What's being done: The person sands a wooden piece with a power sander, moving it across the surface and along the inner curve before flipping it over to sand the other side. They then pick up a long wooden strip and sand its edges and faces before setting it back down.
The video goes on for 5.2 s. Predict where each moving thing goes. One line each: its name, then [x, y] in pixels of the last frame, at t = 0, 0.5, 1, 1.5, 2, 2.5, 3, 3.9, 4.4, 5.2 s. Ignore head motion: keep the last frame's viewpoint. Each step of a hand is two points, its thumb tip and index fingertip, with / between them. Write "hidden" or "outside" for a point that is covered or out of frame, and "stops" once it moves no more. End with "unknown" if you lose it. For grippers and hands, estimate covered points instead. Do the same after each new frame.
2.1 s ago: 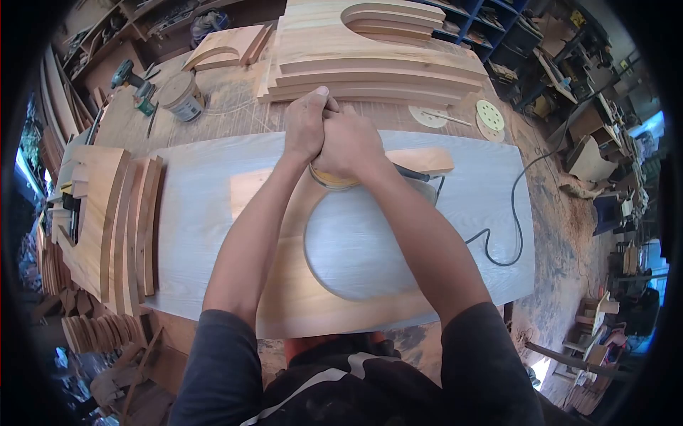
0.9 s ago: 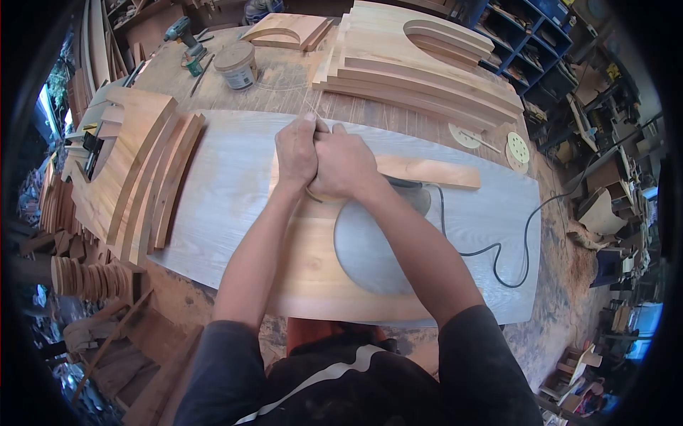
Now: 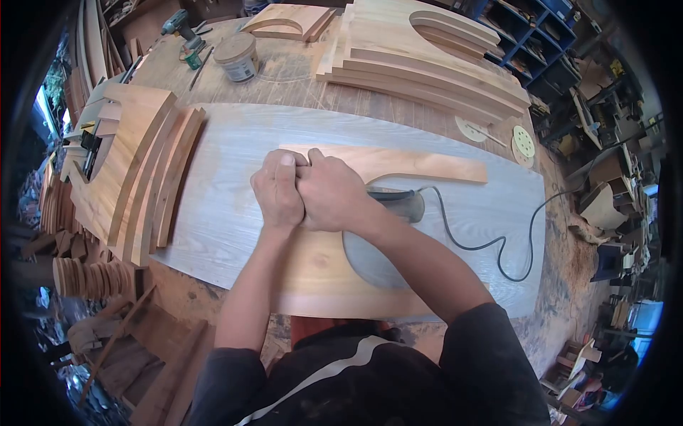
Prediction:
yellow and black orbital sander: [312, 204] [321, 193] [355, 172] [386, 147] [417, 153] [442, 160] [466, 161] [494, 166] [465, 152] [463, 165]
left hand: [285, 147]/[300, 159] [295, 138]/[308, 151] [341, 100]/[347, 117] [381, 74]/[386, 93] [415, 84]/[419, 105] [453, 94]/[451, 113] [483, 98]/[479, 117] [366, 185]/[343, 146] stops
right hand: [308, 208]/[302, 189] [310, 195]/[309, 176] [341, 162]/[343, 146] [374, 136]/[375, 120] [403, 143]/[404, 126] [427, 148]/[434, 129] [458, 146]/[462, 131] [495, 152]/[501, 134] [462, 144]/[466, 121] [463, 158]/[464, 135]

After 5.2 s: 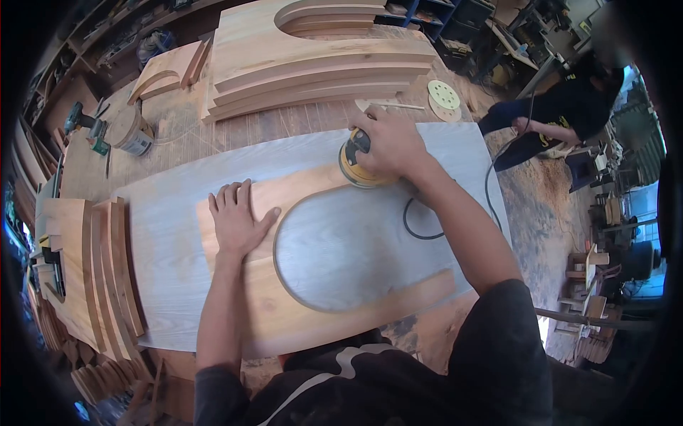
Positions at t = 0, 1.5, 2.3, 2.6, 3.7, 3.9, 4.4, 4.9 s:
yellow and black orbital sander: [367, 159] [352, 162] [223, 231] [229, 214] [379, 142] [394, 143] [252, 191] [207, 303]
left hand: [277, 213]/[246, 184] [265, 205]/[244, 179] [277, 357]/[226, 323] [276, 356]/[228, 323] [274, 353]/[226, 325] [272, 352]/[227, 325] [274, 352]/[229, 322] [265, 349]/[237, 333]
right hand: [364, 152]/[358, 125] [343, 150]/[343, 122] [216, 230]/[203, 203] [224, 209]/[212, 184] [369, 123]/[379, 99] [388, 129]/[394, 106] [241, 184]/[232, 157] [207, 301]/[189, 281]

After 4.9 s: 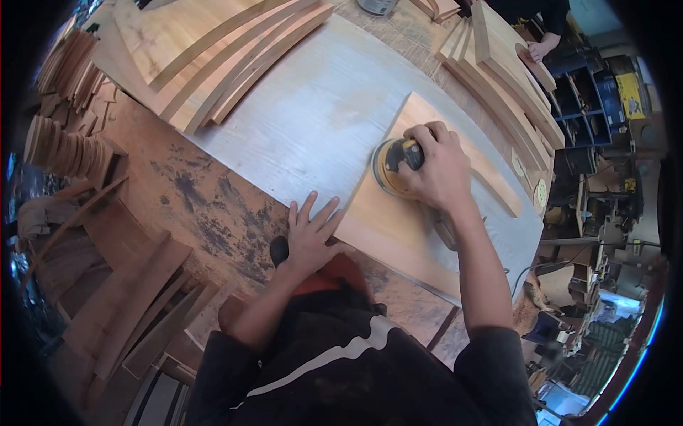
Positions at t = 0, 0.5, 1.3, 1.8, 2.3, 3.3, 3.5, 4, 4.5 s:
yellow and black orbital sander: [402, 166] [373, 186] [367, 211] [380, 229] [410, 254] [502, 306] [491, 298] [417, 257] [415, 241]
left hand: [351, 247]/[340, 213] [344, 243]/[339, 219] [344, 241]/[338, 216] [341, 253]/[338, 212] [398, 258]/[393, 213] [495, 317]/[507, 290] [485, 310]/[496, 280] [410, 270]/[407, 231] unknown
right hand: [407, 164]/[410, 137] [380, 195]/[387, 167] [376, 217]/[382, 190] [373, 233]/[386, 207] [405, 254]/[416, 234] [501, 310]/[513, 296] [491, 303]/[503, 288] [421, 265]/[430, 245] [392, 239]/[392, 217]

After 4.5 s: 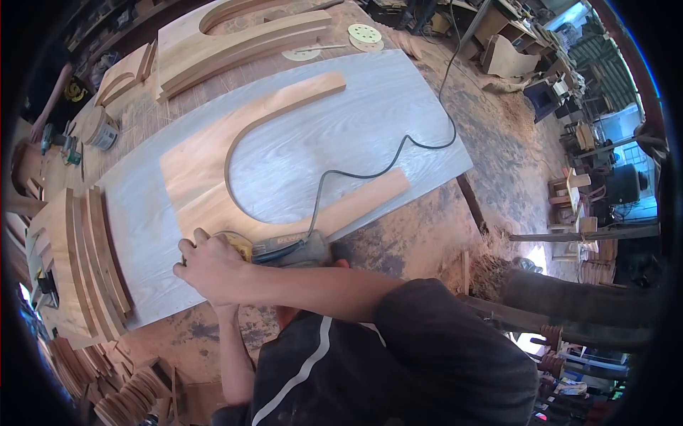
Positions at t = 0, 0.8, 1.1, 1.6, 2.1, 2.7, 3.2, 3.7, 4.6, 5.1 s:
yellow and black orbital sander: [229, 256] [360, 199] [286, 233] [184, 192] [176, 200] [197, 220] [224, 117] [322, 68] [202, 115] [154, 166]
right hand: [204, 282]/[190, 270] [359, 212]/[343, 185] [283, 244]/[265, 229] [181, 193]/[167, 177] [177, 202]/[166, 188] [183, 237]/[172, 227] [208, 123]/[195, 109] [317, 69]/[310, 49] [195, 123]/[183, 103] [146, 177]/[134, 157]

